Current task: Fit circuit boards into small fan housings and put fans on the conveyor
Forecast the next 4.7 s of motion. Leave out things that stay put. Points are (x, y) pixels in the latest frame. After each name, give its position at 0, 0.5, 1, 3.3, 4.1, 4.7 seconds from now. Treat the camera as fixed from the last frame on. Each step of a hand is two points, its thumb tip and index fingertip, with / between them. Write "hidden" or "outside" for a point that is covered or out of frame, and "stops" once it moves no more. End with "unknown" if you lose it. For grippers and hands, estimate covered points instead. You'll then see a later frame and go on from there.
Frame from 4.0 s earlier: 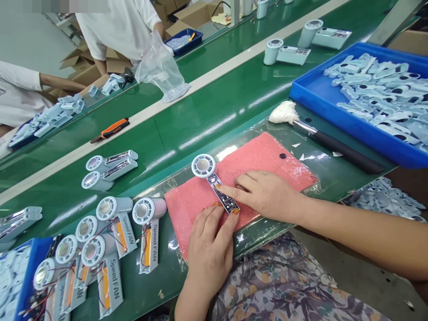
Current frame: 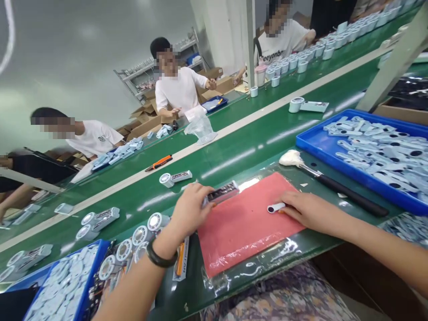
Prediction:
light blue handheld fan: (219, 193) (231, 215) (238, 217) (224, 151) stops
light blue handheld fan: (175, 178) (175, 178) (175, 178) (238, 196) (251, 214) (259, 219)
small blue cover with black oval: (276, 208) (241, 210) (249, 214) hidden hidden hidden
left hand: (208, 203)/(212, 192) (243, 218)/(241, 208) (241, 220)/(244, 218) (225, 202)/(223, 198) (241, 220)/(244, 217) (248, 227)/(245, 220)
right hand: (276, 206)/(271, 209) (247, 212)/(244, 212) (247, 214)/(242, 212) unknown

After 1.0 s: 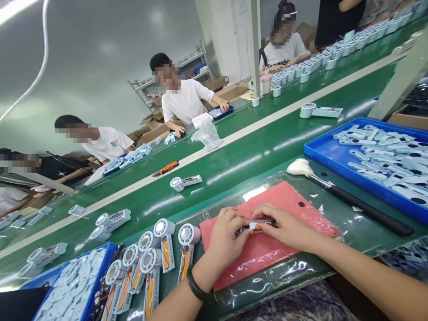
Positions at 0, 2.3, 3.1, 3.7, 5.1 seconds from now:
light blue handheld fan: (246, 228) (233, 159) stops
light blue handheld fan: (185, 182) (247, 206) (260, 225) (269, 231) (266, 240)
left hand: (250, 231)/(252, 230) (233, 212)/(231, 206) (250, 231)/(252, 227) (257, 239)/(253, 231) (267, 250)/(268, 244)

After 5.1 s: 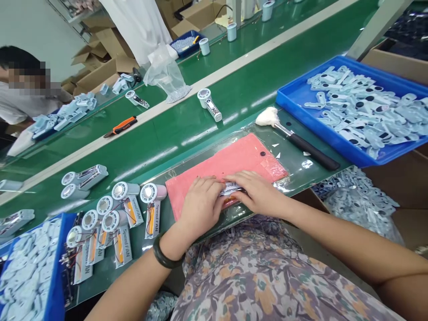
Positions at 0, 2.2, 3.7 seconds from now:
light blue handheld fan: (226, 189) (193, 118) (193, 118)
light blue handheld fan: (84, 176) (101, 173) (223, 187)
left hand: (225, 197)/(227, 192) (92, 182)/(91, 175) (220, 191)/(223, 182)

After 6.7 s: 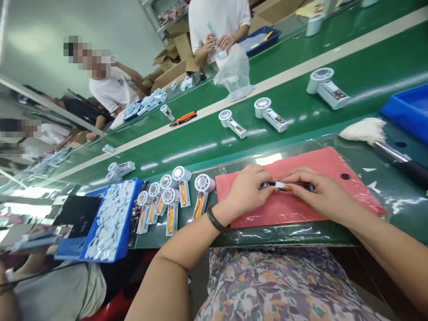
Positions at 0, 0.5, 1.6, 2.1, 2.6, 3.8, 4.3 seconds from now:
light blue handheld fan: (269, 185) (277, 195) (224, 125) stops
light blue handheld fan: (120, 169) (120, 169) (120, 169) (142, 155) (170, 139) (276, 185) (294, 202)
small blue cover with black oval: (284, 185) (289, 194) hidden hidden hidden hidden hidden
small blue cover with black oval: hidden hidden hidden hidden (311, 171) (285, 187) (292, 201)
left hand: (276, 187)/(277, 185) (279, 200)/(283, 195) (189, 139)/(202, 131) unknown
right hand: (288, 184)/(281, 187) (288, 199)/(273, 186) unknown

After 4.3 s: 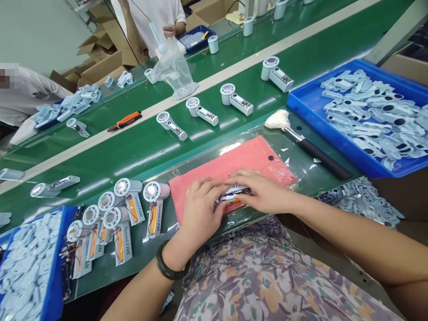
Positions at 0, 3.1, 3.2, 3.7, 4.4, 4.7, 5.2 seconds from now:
light blue handheld fan: (229, 193) (160, 128) stops
light blue handheld fan: (55, 186) (214, 172) (226, 172) (211, 177) (221, 186) (220, 187) (224, 188)
small blue cover with black oval: hidden (244, 153) (250, 154) (224, 174) (228, 184) (225, 185) hidden
left hand: (225, 198)/(229, 189) (208, 174)/(209, 171) (216, 176)/(216, 173) (217, 176)/(221, 174) (220, 190)/(224, 185) stops
right hand: (235, 195)/(221, 187) (250, 157)/(245, 154) (251, 160)/(246, 157) (225, 175)/(226, 176) (227, 189)/(218, 181) (228, 191)/(218, 181) (229, 190)/(218, 185)

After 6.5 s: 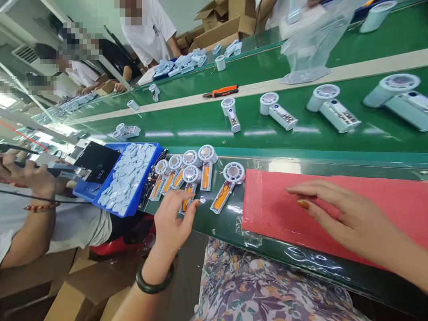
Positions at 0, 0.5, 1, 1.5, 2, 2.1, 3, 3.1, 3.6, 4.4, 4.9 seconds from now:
black circuit board: hidden hidden hidden (196, 214) (222, 210) (222, 209) (206, 218) (203, 218) (211, 220) (220, 214) (226, 212)
left hand: (193, 199)/(195, 198) (140, 203)/(144, 199) (137, 205)/(141, 203) (199, 218)/(194, 222) (209, 214)/(219, 221) (205, 218)/(210, 212) (203, 214)/(201, 197) (200, 214)/(199, 199) (214, 216)/(212, 203) (224, 216)/(225, 204) (229, 215)/(230, 203)
right hand: (305, 202)/(289, 195) (238, 175)/(228, 169) (240, 170)/(233, 165) (239, 193)/(224, 191) (235, 209)/(228, 213) (231, 216)/(230, 220) (240, 182)/(233, 180) (237, 186)/(229, 183) (228, 185)/(227, 187) (234, 179)/(231, 179) (233, 178)/(233, 181)

